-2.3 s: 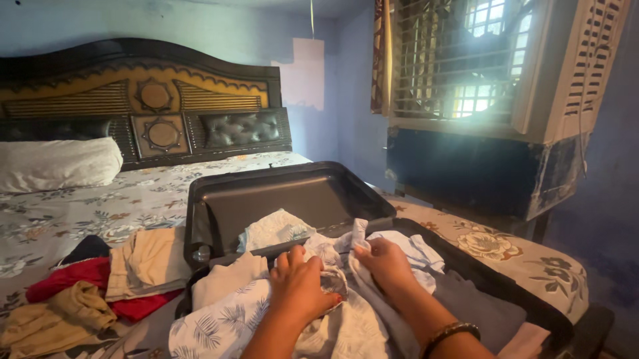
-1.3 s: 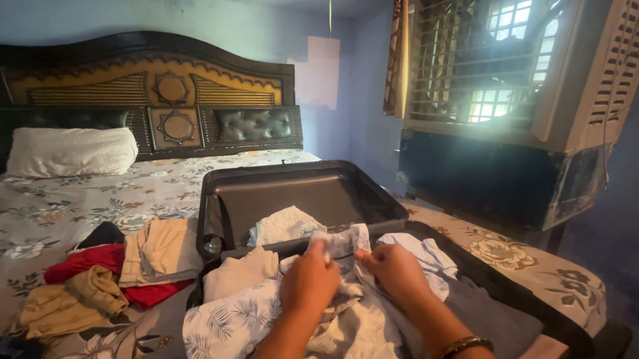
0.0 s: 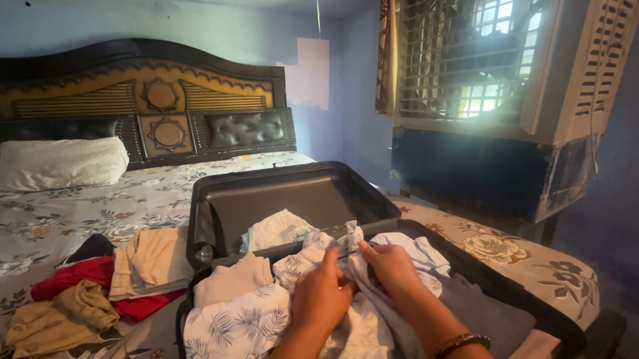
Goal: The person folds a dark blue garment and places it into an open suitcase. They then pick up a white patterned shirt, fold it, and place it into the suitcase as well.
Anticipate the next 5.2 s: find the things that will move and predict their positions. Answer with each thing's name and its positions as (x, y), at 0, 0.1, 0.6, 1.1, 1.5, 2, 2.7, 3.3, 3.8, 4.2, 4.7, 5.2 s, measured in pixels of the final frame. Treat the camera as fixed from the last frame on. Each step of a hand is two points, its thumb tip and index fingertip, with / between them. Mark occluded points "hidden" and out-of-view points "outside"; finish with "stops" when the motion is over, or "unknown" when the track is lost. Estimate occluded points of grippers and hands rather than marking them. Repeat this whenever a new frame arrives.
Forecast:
white leaf-patterned shirt: (349, 314) (350, 314) (351, 312) (345, 304) (348, 298) (344, 307) (345, 309) (340, 309) stops
left hand: (352, 284)/(338, 249) (354, 286)/(345, 252) (347, 278)/(337, 245) (333, 273)/(324, 245) (325, 262)/(312, 243) (326, 256)/(333, 244) (336, 261)/(321, 235) (331, 260)/(311, 246) (332, 267)/(312, 247) (331, 267)/(309, 246) (329, 267)/(311, 248) (332, 265)/(312, 254)
right hand: (361, 242)/(369, 270) (360, 242)/(368, 271) (360, 288)/(371, 292) (361, 278)/(376, 267) (366, 218)/(368, 218) (351, 257)/(349, 250) (347, 255)/(352, 254) (340, 264)/(344, 257) (341, 268)/(343, 262) (341, 269)/(345, 263) (341, 269)/(340, 263) (341, 270)/(337, 265)

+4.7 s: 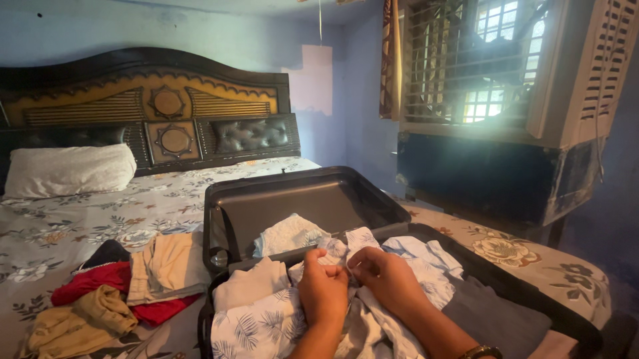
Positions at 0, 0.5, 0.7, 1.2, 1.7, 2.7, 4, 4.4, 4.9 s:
left hand: (344, 271)/(326, 253) (346, 269)/(326, 258) (346, 274)/(325, 259) (343, 271)/(315, 259) (337, 277)/(318, 260) (344, 268)/(321, 249) (349, 278)/(354, 264) (346, 299)/(349, 264) (332, 267)/(328, 246)
right hand: (356, 273)/(355, 267) (357, 275)/(352, 269) (355, 275)/(352, 270) (353, 276)/(351, 267) (352, 281)/(359, 277) (351, 268)/(358, 272) (371, 256)/(382, 266) (361, 289)/(354, 266) (368, 294)/(362, 275)

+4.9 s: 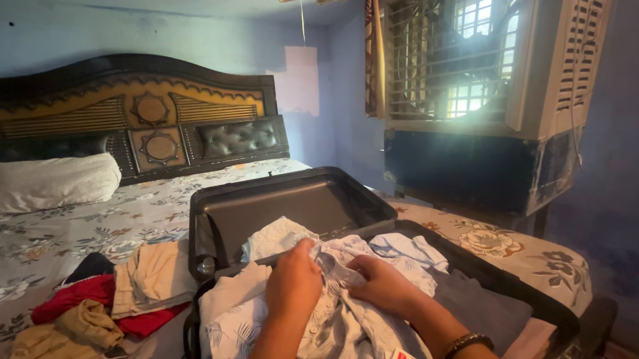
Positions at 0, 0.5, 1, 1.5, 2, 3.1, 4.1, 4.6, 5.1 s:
left hand: (314, 267)/(310, 246) (329, 298)/(318, 246) (334, 295)/(305, 242) (340, 269)/(294, 239) (334, 269)/(291, 256) (332, 275)/(292, 255) (332, 269)/(300, 244) (331, 273)/(305, 242) (328, 266)/(291, 242)
right hand: (351, 292)/(345, 273) (369, 266)/(369, 266) (371, 273)/(374, 279) (350, 261)/(350, 269) (343, 275)/(343, 274) (343, 280)/(340, 275) (340, 272)/(343, 271) (343, 275)/(345, 275) (341, 267)/(344, 267)

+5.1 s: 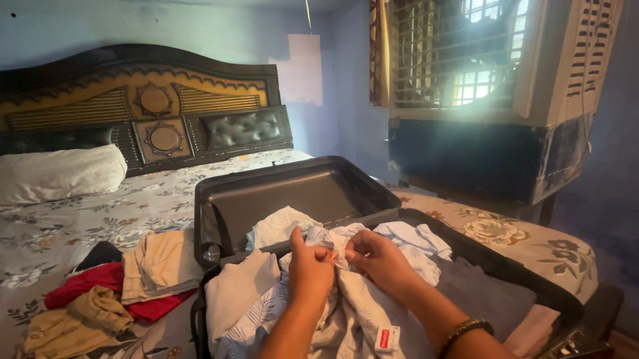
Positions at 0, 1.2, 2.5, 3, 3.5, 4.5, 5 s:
left hand: (333, 254)/(296, 230) (313, 244)/(276, 235) (325, 275)/(318, 238) (327, 256)/(300, 212) (327, 245)/(336, 229) (344, 250)/(337, 246) (342, 249)/(335, 244)
right hand: (346, 255)/(349, 256) (340, 278)/(337, 279) (343, 269)/(352, 269) (353, 247)/(353, 254) (352, 240)/(348, 246) (351, 245)/(351, 242) (347, 250)/(347, 245)

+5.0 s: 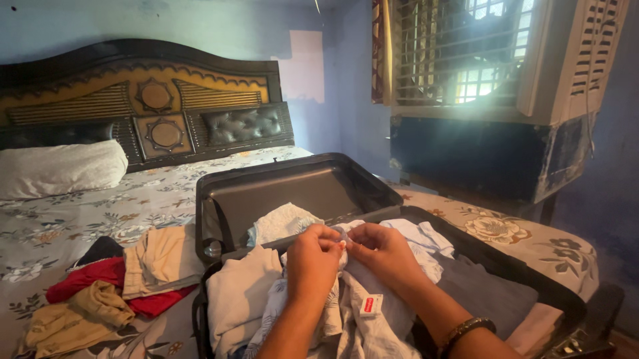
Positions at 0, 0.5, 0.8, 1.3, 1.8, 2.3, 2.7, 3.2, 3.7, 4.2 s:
left hand: (343, 245)/(335, 239) (338, 245)/(321, 230) (337, 244)/(319, 230) (333, 249)/(319, 228) (341, 244)/(317, 222) (337, 243)/(309, 217) (336, 241)/(310, 215) (337, 246)/(316, 219) (335, 244)/(315, 210) (341, 247)/(319, 199)

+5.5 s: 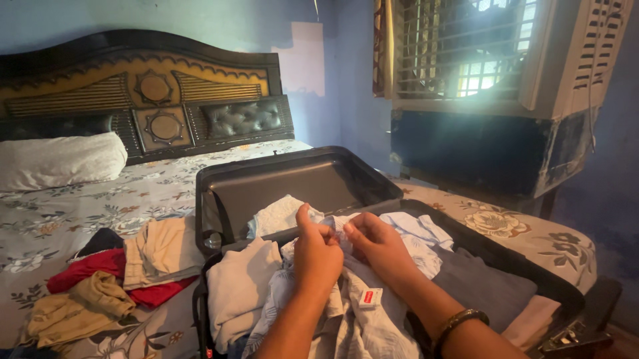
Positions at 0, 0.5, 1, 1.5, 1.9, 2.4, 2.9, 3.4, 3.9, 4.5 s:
white leaf-patterned shirt: (345, 297) (342, 295) (338, 292) (339, 280) (339, 274) (341, 277) (342, 280) stops
left hand: (333, 238)/(306, 206) (327, 230)/(291, 206) (342, 234)/(303, 201) (325, 227)/(313, 210) (321, 231)/(333, 217) (337, 230)/(332, 205) (337, 235)/(320, 212) (338, 240)/(308, 219) (336, 240)/(308, 223) (330, 241)/(304, 223)
right hand: (348, 230)/(348, 233) (340, 234)/(348, 230) (345, 240)/(353, 237) (338, 235)/(351, 237) (346, 228)/(342, 236) (348, 243)/(351, 233) (346, 244)/(349, 246) (346, 239)/(344, 240) (345, 238)/(343, 239) (341, 243)/(342, 238)

